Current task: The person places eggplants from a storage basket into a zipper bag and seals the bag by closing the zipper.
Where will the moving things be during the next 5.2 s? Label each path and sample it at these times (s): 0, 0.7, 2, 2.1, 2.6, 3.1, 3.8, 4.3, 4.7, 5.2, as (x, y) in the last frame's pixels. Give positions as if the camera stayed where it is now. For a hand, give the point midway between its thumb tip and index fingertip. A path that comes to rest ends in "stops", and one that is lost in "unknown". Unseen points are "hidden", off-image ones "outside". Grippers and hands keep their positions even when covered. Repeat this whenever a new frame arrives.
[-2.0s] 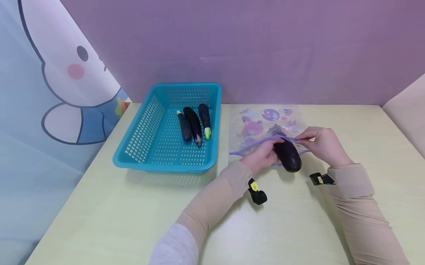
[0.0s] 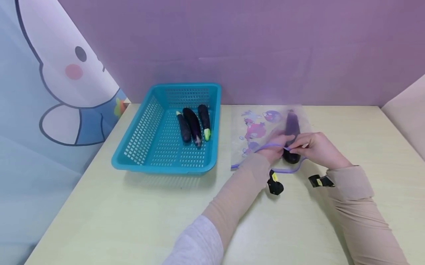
left hand: (293, 134) (292, 136) (290, 137) (290, 137) (287, 138) (283, 143) (286, 153) (285, 157) (283, 156) (281, 158)

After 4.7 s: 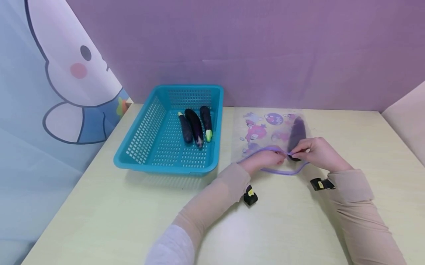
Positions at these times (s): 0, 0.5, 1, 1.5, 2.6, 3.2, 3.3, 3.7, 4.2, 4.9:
left hand: (285, 158) (283, 160) (281, 160) (278, 166) (282, 165) (282, 161) (281, 159) (271, 149) (261, 136) (242, 121)

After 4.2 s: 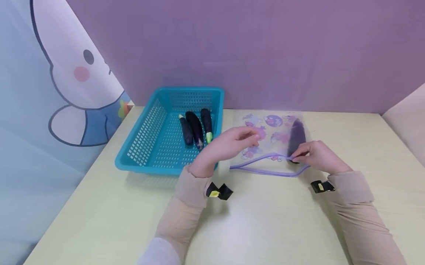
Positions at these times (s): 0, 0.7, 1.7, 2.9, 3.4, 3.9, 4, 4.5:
left hand: (260, 138) (242, 123) (220, 104) (197, 106) (184, 111) (176, 119) (177, 122) (182, 124)

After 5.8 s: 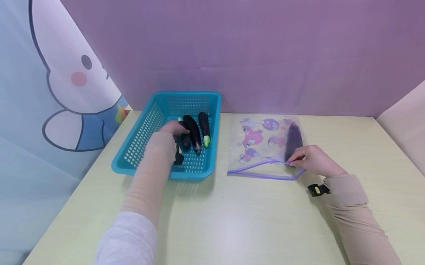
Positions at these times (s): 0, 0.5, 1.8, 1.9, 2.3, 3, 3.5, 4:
slender eggplant with pale green stem: (185, 135) (183, 135) (180, 135) (180, 134) (180, 132) (180, 122) (185, 115) hidden
left hand: (185, 131) (187, 133) (183, 131) (182, 131) (180, 129) (180, 120) (183, 113) unknown

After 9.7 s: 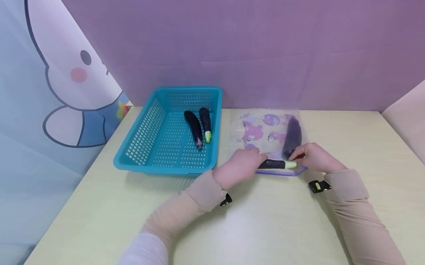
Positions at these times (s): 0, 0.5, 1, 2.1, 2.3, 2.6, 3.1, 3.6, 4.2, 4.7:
slender eggplant with pale green stem: (261, 164) (259, 168) (259, 170) (264, 175) (266, 176) (267, 177) (267, 177) (267, 172) (272, 167) (276, 164)
left hand: (259, 162) (259, 167) (259, 171) (261, 180) (265, 179) (266, 176) (265, 176) (264, 164) (273, 158) (277, 158)

